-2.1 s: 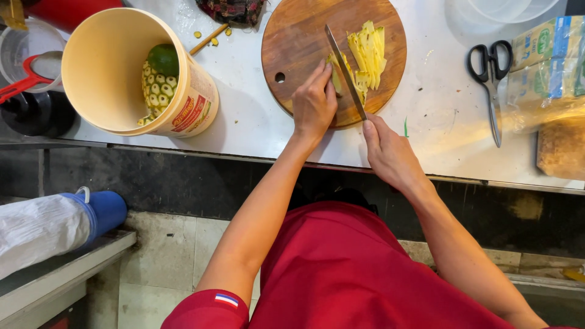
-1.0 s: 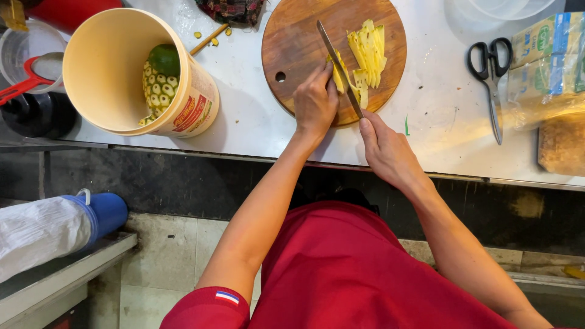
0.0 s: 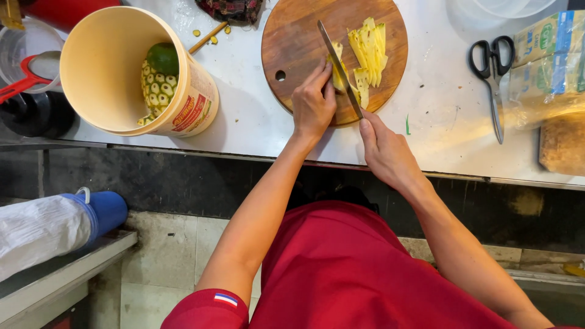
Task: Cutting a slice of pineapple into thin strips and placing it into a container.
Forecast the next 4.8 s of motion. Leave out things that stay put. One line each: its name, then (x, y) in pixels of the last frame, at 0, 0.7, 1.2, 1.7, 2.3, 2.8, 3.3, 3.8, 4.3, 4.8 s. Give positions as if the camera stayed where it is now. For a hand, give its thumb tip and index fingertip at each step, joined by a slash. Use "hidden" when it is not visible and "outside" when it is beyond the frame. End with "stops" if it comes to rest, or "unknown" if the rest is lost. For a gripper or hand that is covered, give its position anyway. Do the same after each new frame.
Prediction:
kitchen knife with wooden handle: (345, 79) (343, 82) (352, 81) (344, 84) (347, 81) (346, 95) (342, 81) stops
right hand: (364, 121)/(361, 110) (360, 121)/(357, 109) (369, 122)/(367, 113) (364, 129)/(362, 118) (365, 122)/(364, 111) (365, 136)/(362, 125) (361, 122)/(357, 113) stops

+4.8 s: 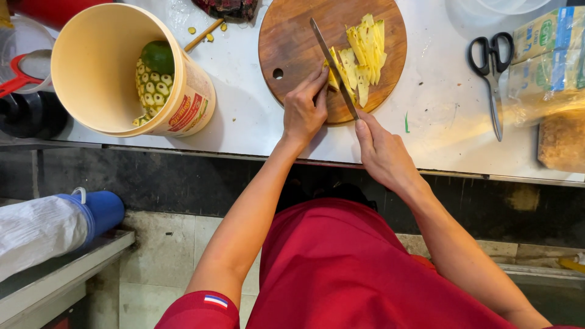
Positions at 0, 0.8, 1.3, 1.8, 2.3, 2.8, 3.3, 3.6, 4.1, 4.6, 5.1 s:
kitchen knife with wooden handle: (339, 79) (343, 79) (345, 92) (344, 85) (339, 82) (342, 83) (338, 83) (334, 79) (339, 90) (337, 81) (341, 93)
right hand: (360, 123)/(356, 110) (362, 122)/(360, 109) (365, 135)/(363, 122) (362, 125)/(360, 114) (358, 126)/(357, 114) (360, 121)/(356, 113) (358, 128)/(356, 116) (352, 121)/(350, 109) (360, 131)/(358, 120) (357, 126)/(356, 114) (360, 137)/(358, 125)

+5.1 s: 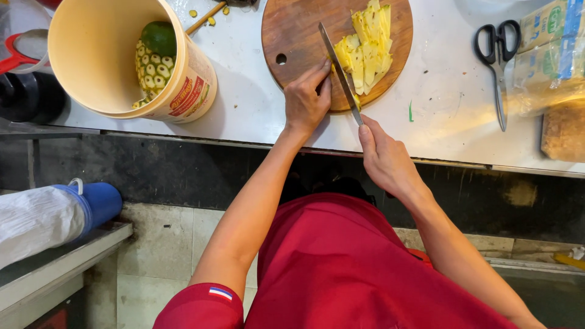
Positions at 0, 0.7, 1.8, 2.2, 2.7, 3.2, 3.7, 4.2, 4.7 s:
kitchen knife with wooden handle: (345, 83) (341, 81) (339, 70) (342, 76) (343, 78) (343, 84) (350, 76) (366, 45) (374, 64)
pile of thin pineapple strips: (368, 48) (368, 48) (368, 48) (368, 48) (368, 48) (368, 48) (368, 48) (374, 40) (374, 32)
left hand: (326, 77)/(328, 61) (324, 72)/(322, 57) (326, 72)/(325, 62) (325, 71)/(325, 62) (324, 71)/(324, 62) (324, 72)/(324, 63) (324, 72)/(323, 63) (340, 56)/(337, 36) (380, 91)/(382, 56)
right hand: (364, 128)/(361, 116) (360, 123)/(358, 114) (358, 116)/(356, 103) (360, 121)/(357, 109) (359, 123)/(358, 114) (360, 128)/(359, 116) (368, 116)/(363, 110) (377, 103)/(397, 63) (393, 115)/(421, 60)

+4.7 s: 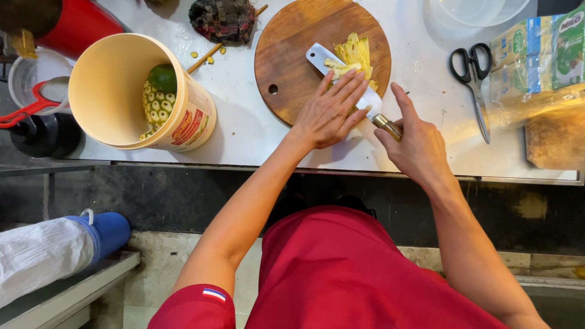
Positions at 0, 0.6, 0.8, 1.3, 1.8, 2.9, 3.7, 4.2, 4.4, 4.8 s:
kitchen knife with wooden handle: (355, 90) (390, 104) (396, 105) (384, 100) (363, 67) (340, 88) (356, 119) (337, 84) (351, 66) (343, 83)
pile of thin pineapple strips: (352, 62) (347, 63) (348, 64) (349, 64) (326, 36) (338, 34) (348, 36) (348, 36) (351, 33) (364, 38)
left hand: (363, 113)/(363, 81) (361, 108)/(357, 73) (363, 109)/(358, 73) (359, 105)/(365, 80) (328, 67)/(330, 33) (275, 59)/(276, 48) (275, 60)/(277, 50) (291, 59)/(289, 52) (212, 55)/(211, 37) (123, 79)/(119, 72)
right hand: (377, 134)/(396, 83) (416, 145)/(415, 129) (413, 140)/(408, 130) (396, 141)/(391, 132) (377, 105)/(371, 95) (356, 126)/(354, 119) (388, 145)/(377, 140) (361, 116)/(355, 116) (369, 102)/(364, 97) (366, 118)/(362, 112)

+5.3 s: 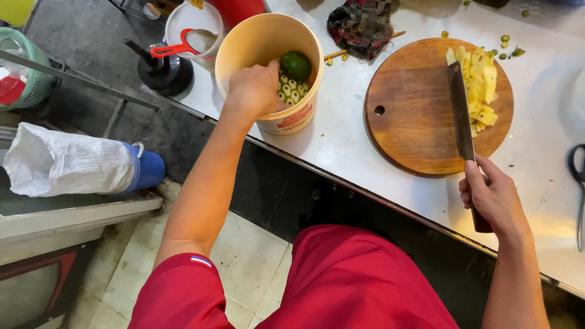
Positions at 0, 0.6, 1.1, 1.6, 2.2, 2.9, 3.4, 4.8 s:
kitchen knife with wooden handle: (464, 128) (454, 129) (445, 123) (453, 126) (482, 135) (492, 134) (483, 127) (479, 122)
pineapple wedge: hidden hidden hidden hidden (445, 86) (471, 108) (463, 117) (455, 115)
left hand: (289, 104)/(268, 77) (288, 89)/(295, 52) (290, 124)/(285, 107) (245, 102)/(251, 97) (434, 102)/(429, 76) (471, 114)/(471, 85) (461, 112)/(468, 93) (456, 109)/(461, 91)
right hand: (468, 164)/(463, 157) (459, 166)/(457, 158) (451, 158)/(448, 151) (459, 164)/(453, 154) (481, 174)/(467, 164) (482, 176)/(483, 164) (482, 168)/(482, 155) (480, 162)/(476, 154)

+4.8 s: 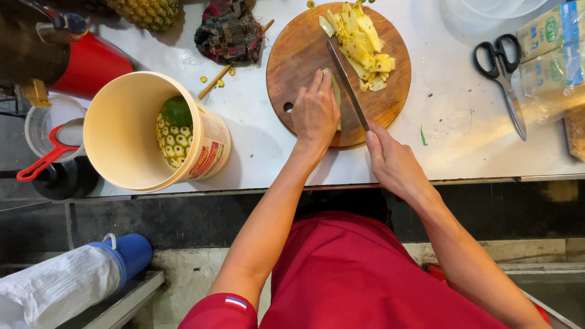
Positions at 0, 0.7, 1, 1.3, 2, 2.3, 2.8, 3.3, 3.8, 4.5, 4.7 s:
kitchen knife with wooden handle: (352, 95) (348, 94) (344, 94) (344, 97) (350, 110) (350, 100) (349, 110) (343, 96) (348, 109) (341, 100) (345, 109)
left hand: (331, 90)/(328, 71) (328, 94)/(326, 72) (327, 98)/(325, 73) (329, 95)/(325, 73) (330, 95)/(324, 75) (328, 94)/(323, 74) (329, 93)/(324, 76) (328, 93)/(324, 76) (325, 94)/(324, 77) stops
right hand: (369, 134)/(368, 123) (367, 130)/(362, 120) (365, 134)/(361, 121) (365, 135)/(361, 125) (370, 145)/(368, 135) (368, 135)/(364, 126) (370, 145)/(368, 137) (366, 134)/(362, 125) (370, 143)/(367, 134) (365, 138)/(359, 128) (368, 143)/(364, 134)

